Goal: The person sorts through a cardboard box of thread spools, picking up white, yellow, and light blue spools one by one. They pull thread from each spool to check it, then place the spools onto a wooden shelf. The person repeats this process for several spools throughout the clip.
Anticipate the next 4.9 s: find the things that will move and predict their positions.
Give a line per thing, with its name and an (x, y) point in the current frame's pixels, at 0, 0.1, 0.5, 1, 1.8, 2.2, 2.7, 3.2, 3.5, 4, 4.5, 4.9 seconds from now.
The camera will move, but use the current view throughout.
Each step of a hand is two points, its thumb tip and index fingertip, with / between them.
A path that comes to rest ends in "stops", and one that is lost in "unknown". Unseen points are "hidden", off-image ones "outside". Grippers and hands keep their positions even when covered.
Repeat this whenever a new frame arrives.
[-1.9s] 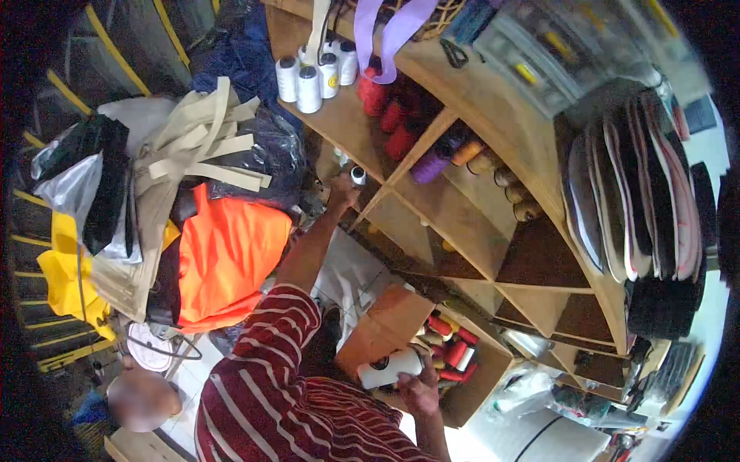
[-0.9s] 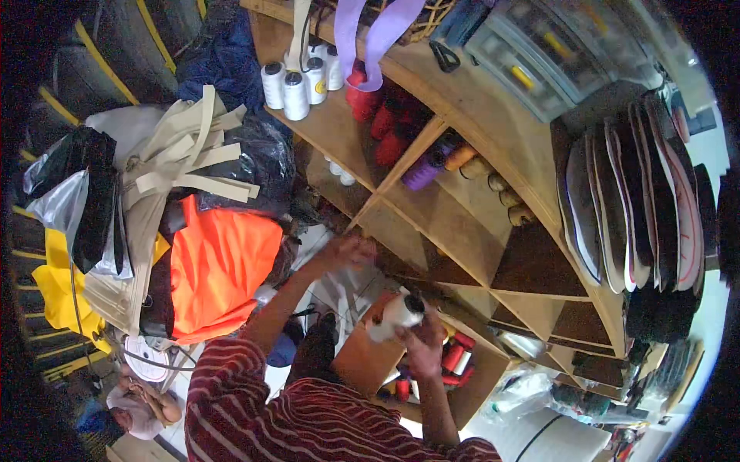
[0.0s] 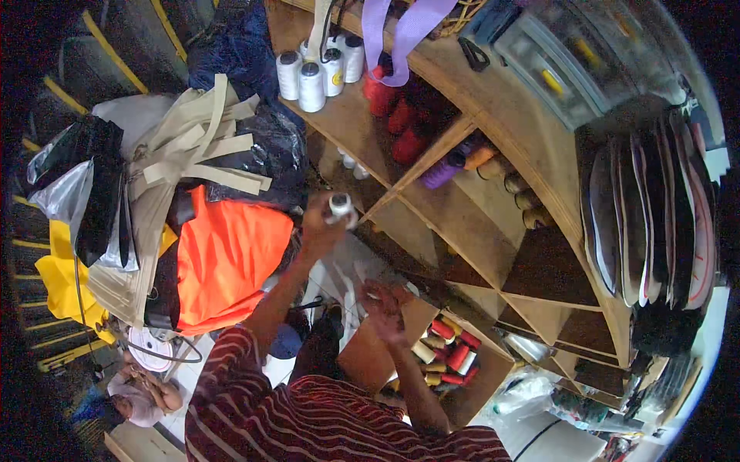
white thread spool: (338, 210) (340, 181) hidden hidden (341, 161) stops
mustard yellow thread spool: hidden hidden hidden hidden hidden hidden hidden hidden hidden hidden (427, 357) (429, 372)
left hand: (349, 216)/(339, 197) (348, 190)/(339, 174) (338, 158)/(334, 146) (311, 152)/(318, 143) (368, 364)/(370, 349) (356, 358)/(356, 345) (303, 391)/(296, 391) (311, 394)/(302, 386) (316, 399)/(305, 390) (315, 395)/(306, 389) (339, 389)/(334, 384) (416, 405)/(416, 393)
right hand: (387, 305)/(375, 280) (389, 317)/(378, 293) (394, 346)/(390, 333) (392, 350)/(392, 336) (426, 381)/(419, 375) (427, 372)/(423, 368) (438, 363)/(438, 363) (439, 347)/(433, 344) (436, 339)/(430, 335) (433, 344)/(426, 339) (436, 347)/(428, 342) (445, 391)/(436, 382)

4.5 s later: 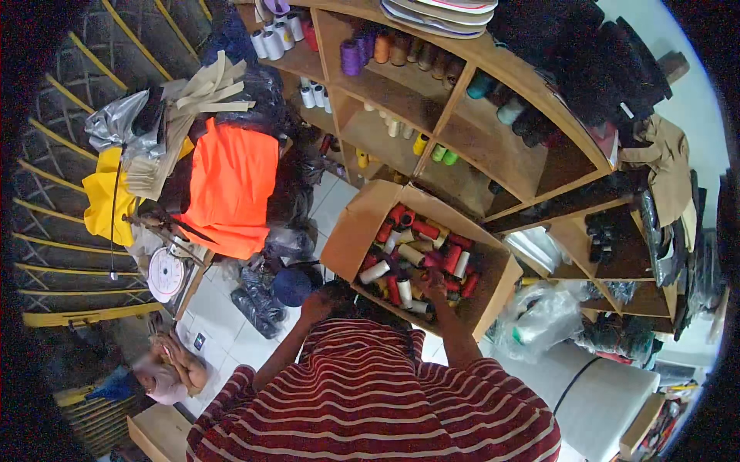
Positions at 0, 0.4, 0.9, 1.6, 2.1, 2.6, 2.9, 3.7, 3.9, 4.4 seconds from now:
mustard yellow thread spool: (430, 281) (407, 256) (370, 253) (361, 273) (356, 265) (336, 238) (331, 228) (356, 238) (364, 248) (370, 269)
mustard yellow thread spool: hidden hidden hidden hidden hidden (388, 225) (377, 207) (403, 191) (407, 189) (397, 195)
left hand: (331, 301)/(328, 298) (388, 278)/(391, 270) (362, 247)/(381, 245) (351, 264)/(375, 265) (348, 259)/(371, 257) (322, 236)/(340, 216) (312, 227)/(333, 201) (356, 258)/(338, 217) (365, 271)/(348, 225) (342, 253)/(348, 222)
right hand: (437, 268)/(429, 265) (428, 276)/(420, 272) (430, 273)/(428, 269) (417, 272)/(420, 270) (419, 280)/(422, 275) (401, 256)/(385, 244) (386, 243)/(374, 226) (401, 225)/(412, 205) (404, 223)/(416, 209) (409, 224)/(407, 215)

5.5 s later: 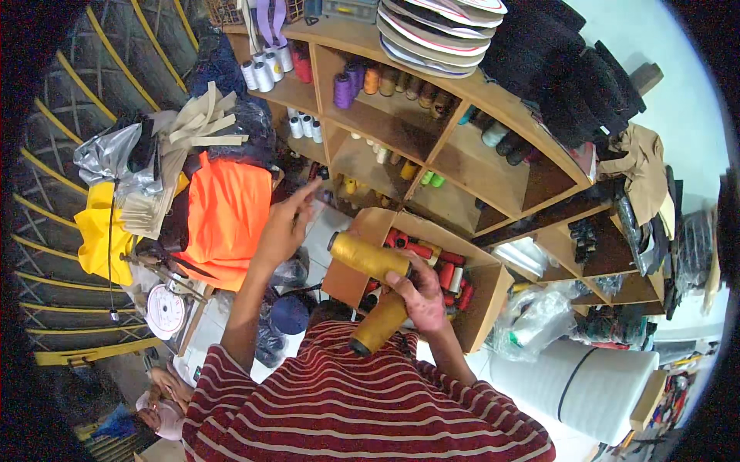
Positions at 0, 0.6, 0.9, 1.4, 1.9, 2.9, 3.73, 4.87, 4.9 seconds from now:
mustard yellow thread spool: (369, 258) (357, 272) (366, 264) (372, 264) (369, 269) (372, 267) (354, 277) (383, 260) (382, 261)
left hand: (315, 213)/(318, 188) (346, 238)/(338, 242) (316, 221)/(318, 207) (355, 248)/(362, 231) (363, 250)/(359, 245) (350, 265)/(358, 247) (360, 237)/(350, 238) (363, 272)/(373, 253) (363, 271)/(373, 253)
right hand: (387, 276)/(388, 258) (374, 298)/(380, 261) (380, 292)/(387, 256) (380, 290)/(388, 254) (378, 293)/(388, 258) (381, 296)/(387, 257) (377, 309)/(378, 277) (401, 270)/(398, 255) (401, 270)/(398, 256)

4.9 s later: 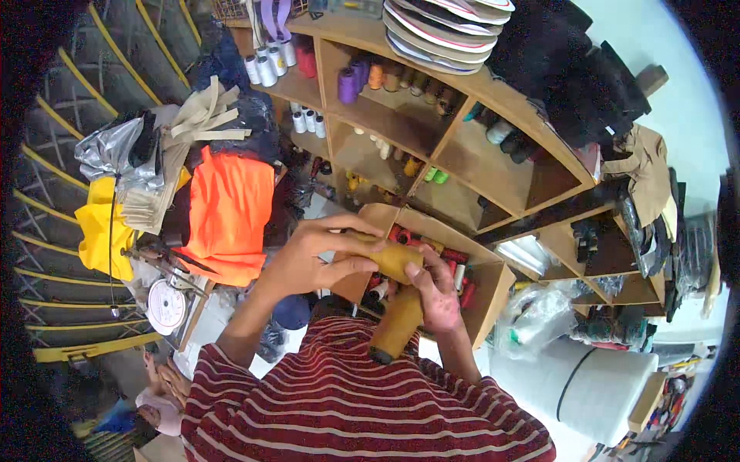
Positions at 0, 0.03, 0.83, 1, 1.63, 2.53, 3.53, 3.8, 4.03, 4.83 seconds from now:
mustard yellow thread spool: (395, 326) (395, 326) (389, 329) (391, 327) (393, 320) (405, 323) (406, 324) (411, 326) (408, 326) (386, 324)
left hand: (368, 269)/(379, 250) (368, 268)/(378, 250) (329, 187)/(324, 187) (332, 203)/(334, 178) (354, 256)/(366, 247) (336, 210)/(341, 173) (365, 264)/(371, 208) (365, 270)/(381, 234) (368, 255)/(378, 247) (375, 230)/(370, 226)
right hand: (406, 268)/(403, 252) (406, 268)/(403, 253) (397, 273)/(400, 256) (400, 269)/(398, 252) (405, 264)/(407, 250) (412, 261)/(400, 251) (418, 255)/(398, 251) (420, 251)/(398, 254) (415, 255)/(390, 262) (389, 275)/(396, 256)

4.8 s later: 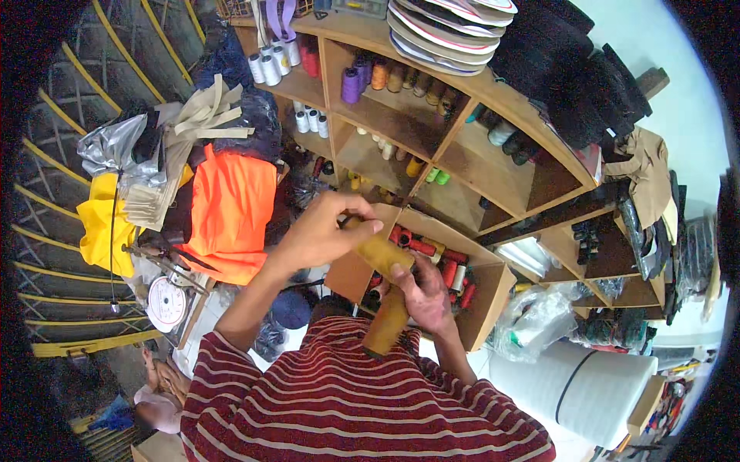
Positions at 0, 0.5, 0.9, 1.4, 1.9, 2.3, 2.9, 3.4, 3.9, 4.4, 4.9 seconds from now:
mustard yellow thread spool: (386, 322) (375, 325) (395, 308) (379, 311) (380, 319) (374, 321) (385, 316) (407, 319) (383, 318) (378, 317) (376, 312)
mustard yellow thread spool: (378, 249) (361, 266) (411, 224) (389, 252) (380, 265) (355, 262) (378, 244) (387, 245) (372, 261) (376, 265) (383, 262)
left hand: (377, 229)/(372, 224) (360, 244)/(362, 239) (363, 257)/(376, 232) (382, 257)/(391, 232) (393, 259)/(393, 246) (362, 202)/(346, 214) (362, 274)/(363, 192) (357, 256)/(374, 234) (359, 236)/(357, 229) (367, 266)/(381, 234) (380, 271)/(381, 258)
right hand: (390, 274)/(397, 255) (382, 284)/(392, 262) (430, 248)/(416, 239) (389, 266)/(405, 247) (374, 281)/(386, 260) (374, 289)/(389, 258) (398, 265)/(399, 250) (418, 251)/(395, 259) (389, 286)/(405, 253) (381, 297)/(398, 250) (383, 291)/(400, 247)

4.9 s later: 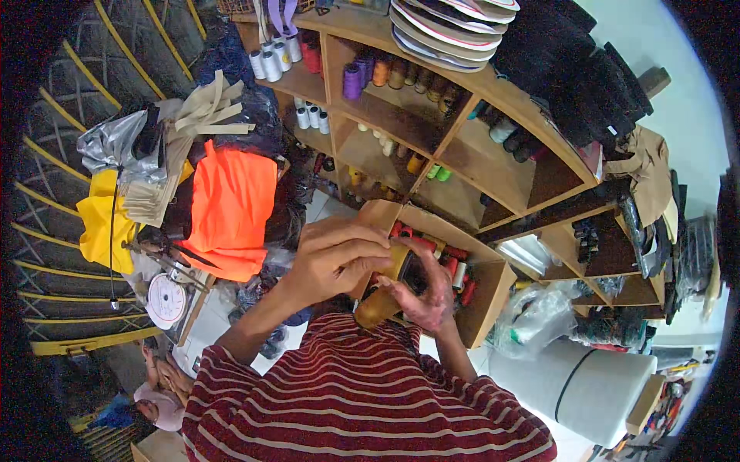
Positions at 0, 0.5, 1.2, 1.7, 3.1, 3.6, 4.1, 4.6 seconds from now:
mustard yellow thread spool: (377, 307) (378, 312) (382, 267) (357, 234) (389, 211) (389, 210) (392, 242) (396, 248)
mustard yellow thread spool: (384, 258) (367, 248) (406, 215) (406, 230) (446, 223) (442, 213) (453, 215) (464, 225)
left hand: (381, 266)/(382, 253) (336, 188)/(337, 187) (388, 286)/(382, 248) (342, 229)/(352, 222) (369, 235)/(370, 239) (329, 200)/(333, 224) (371, 233)/(384, 210) (373, 219)/(373, 216)
right hand: (383, 287)/(401, 243) (385, 285)/(403, 244) (427, 239)/(408, 226) (410, 252)/(405, 232) (384, 258)/(420, 235) (400, 249)/(425, 229) (403, 275)/(428, 238) (400, 283)/(428, 243)

